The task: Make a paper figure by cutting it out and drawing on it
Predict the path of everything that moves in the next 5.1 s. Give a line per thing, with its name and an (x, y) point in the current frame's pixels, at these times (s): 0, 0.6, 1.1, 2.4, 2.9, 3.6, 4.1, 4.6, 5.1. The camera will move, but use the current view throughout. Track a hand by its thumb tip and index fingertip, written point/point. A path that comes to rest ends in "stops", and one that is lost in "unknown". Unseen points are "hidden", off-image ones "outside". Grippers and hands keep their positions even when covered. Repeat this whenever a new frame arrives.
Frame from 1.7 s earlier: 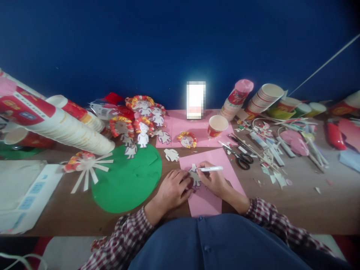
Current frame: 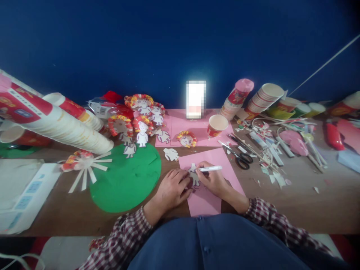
left hand: (191, 189)/(190, 181) (191, 189)/(191, 181) (191, 188)/(190, 181) (192, 189)/(192, 180) (192, 190)/(192, 180) (192, 190)/(192, 180) (192, 190)/(192, 180) (191, 192)/(191, 180) (192, 198)/(191, 185)

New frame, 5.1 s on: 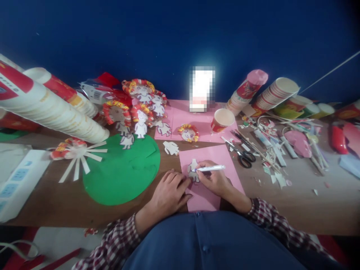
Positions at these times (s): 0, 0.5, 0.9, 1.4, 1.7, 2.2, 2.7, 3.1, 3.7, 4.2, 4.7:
white marker pen: (211, 169) (211, 169) (210, 169) (216, 159) (212, 161) (210, 162) stops
right hand: (199, 171)/(197, 170) (199, 171)/(197, 170) (199, 171)/(197, 171) (201, 163)/(201, 164) (198, 165)/(197, 164) stops

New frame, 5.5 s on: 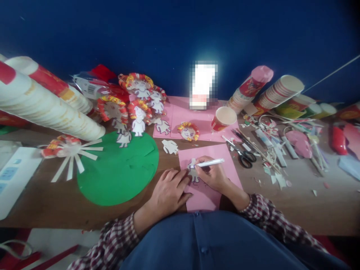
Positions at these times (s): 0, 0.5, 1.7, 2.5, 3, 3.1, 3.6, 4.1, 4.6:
white marker pen: (209, 163) (209, 163) (232, 162) (229, 170) (217, 169) stops
left hand: (191, 193)/(189, 179) (191, 193)/(189, 178) (187, 173)/(190, 167) (196, 159)/(195, 159) (196, 159)/(195, 158) (196, 158)/(194, 159) (194, 158)/(194, 159) (190, 161)/(196, 161) (190, 161)/(194, 161)
right hand: (197, 166)/(196, 166) (196, 167)/(196, 166) (216, 161)/(216, 161) (211, 170)/(211, 169) (201, 169)/(201, 168) stops

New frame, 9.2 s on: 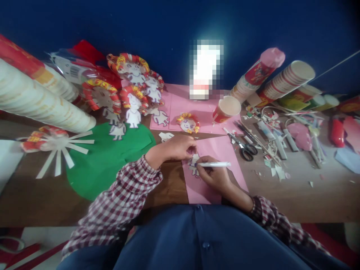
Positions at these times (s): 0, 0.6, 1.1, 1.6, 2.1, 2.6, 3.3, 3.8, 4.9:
white marker pen: (214, 164) (223, 164) (223, 172) (220, 172) (217, 173) stops
right hand: (198, 166)/(197, 164) (204, 164)/(202, 162) (205, 167)/(205, 165) (202, 167)/(202, 168) stops

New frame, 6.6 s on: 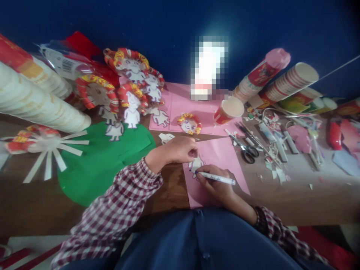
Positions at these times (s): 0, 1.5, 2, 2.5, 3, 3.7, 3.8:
white marker pen: (217, 178) (218, 177) (225, 175) (237, 177) (242, 175) (222, 181) (222, 182)
left hand: (192, 156)/(194, 158) (192, 156)/(195, 158) (192, 156)/(196, 158) (193, 157)/(194, 159) (198, 155)/(202, 154) (193, 163)/(196, 166) (192, 163)/(197, 165)
right hand: (199, 173)/(198, 174) (200, 173)/(199, 173) (205, 171)/(204, 170) (219, 172)/(216, 170) (223, 170)/(221, 167) (205, 176)/(205, 176) (205, 177)/(203, 177)

